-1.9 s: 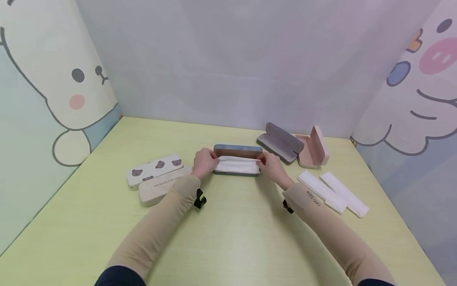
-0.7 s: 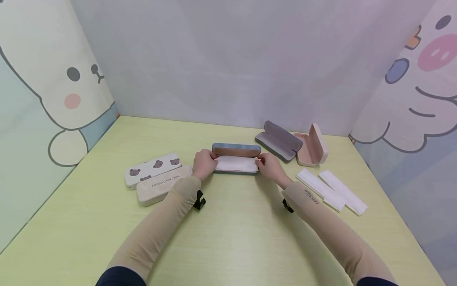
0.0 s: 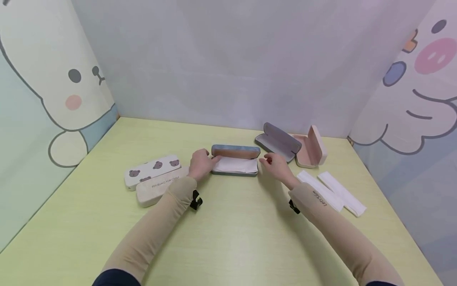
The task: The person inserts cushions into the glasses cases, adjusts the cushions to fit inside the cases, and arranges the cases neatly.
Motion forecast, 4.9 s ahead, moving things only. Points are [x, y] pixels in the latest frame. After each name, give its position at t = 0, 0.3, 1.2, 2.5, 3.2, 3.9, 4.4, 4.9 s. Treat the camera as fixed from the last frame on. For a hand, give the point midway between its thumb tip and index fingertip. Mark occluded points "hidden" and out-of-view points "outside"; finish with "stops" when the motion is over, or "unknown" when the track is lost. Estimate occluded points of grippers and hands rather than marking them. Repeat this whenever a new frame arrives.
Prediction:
right hand: [263, 159] [261, 156] [256, 151] [253, 156] [254, 162] stops

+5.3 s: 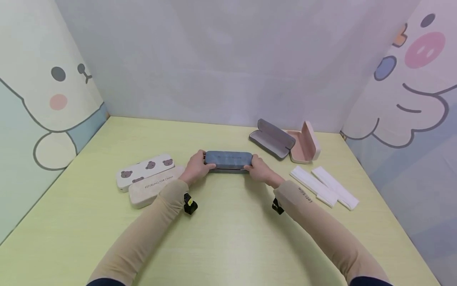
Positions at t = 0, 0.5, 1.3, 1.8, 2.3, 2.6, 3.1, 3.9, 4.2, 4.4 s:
blue glasses case: [228, 162] [228, 162] [220, 153] [204, 148] [187, 146] [178, 147] [164, 148] [160, 148] stops
left hand: [210, 159] [210, 162] [202, 151] [188, 145] [172, 144] [162, 145] [148, 148] [165, 124] [191, 114] unknown
right hand: [248, 163] [249, 165] [238, 153] [222, 149] [206, 147] [196, 149] [184, 148] [209, 136] [229, 126] unknown

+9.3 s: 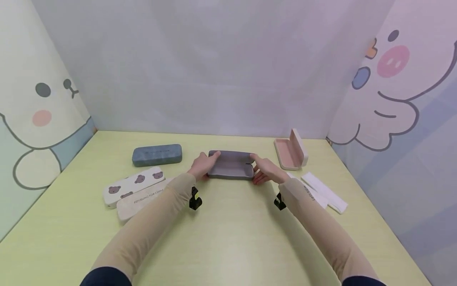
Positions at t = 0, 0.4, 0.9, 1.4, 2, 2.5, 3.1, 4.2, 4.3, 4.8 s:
white folded cushion cloth: [314, 195] [314, 195] [314, 195] [314, 195] [314, 195] [314, 195] [314, 195] [300, 183] stops
left hand: [211, 155] [206, 144] [226, 131] [254, 135] [279, 147] [291, 160] [293, 173] [286, 183] stops
right hand: [253, 164] [259, 161] [282, 157] [307, 165] [332, 186] [333, 199] [327, 208] stops

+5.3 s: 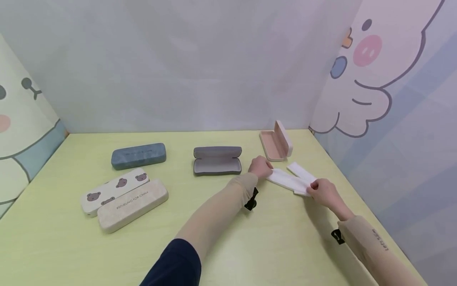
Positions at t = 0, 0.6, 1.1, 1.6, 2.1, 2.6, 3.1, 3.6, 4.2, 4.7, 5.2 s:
white folded cushion cloth: [289, 181] [284, 169] [272, 158] [254, 150] [237, 147] [226, 151] [220, 156] [218, 160] [217, 164] stops
left hand: [273, 171] [266, 161] [253, 150] [235, 143] [216, 142] [205, 146] [199, 152] [198, 158] [197, 163] stops
right hand: [313, 193] [308, 177] [296, 165] [280, 155] [264, 152] [251, 152] [243, 157] [240, 161] [238, 164] stops

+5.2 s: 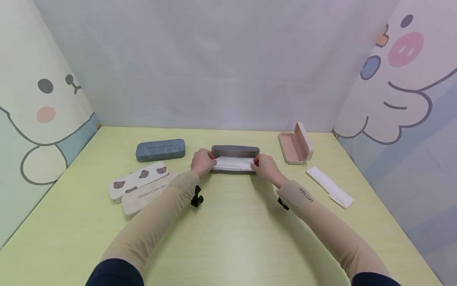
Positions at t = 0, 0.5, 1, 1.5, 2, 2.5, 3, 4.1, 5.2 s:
left hand: [214, 162] [214, 163] [213, 162] [213, 158] [212, 152] [214, 150] [216, 153] [216, 156] [216, 157]
right hand: [254, 165] [255, 165] [256, 165] [257, 161] [255, 155] [255, 152] [257, 151] [254, 158] [254, 161]

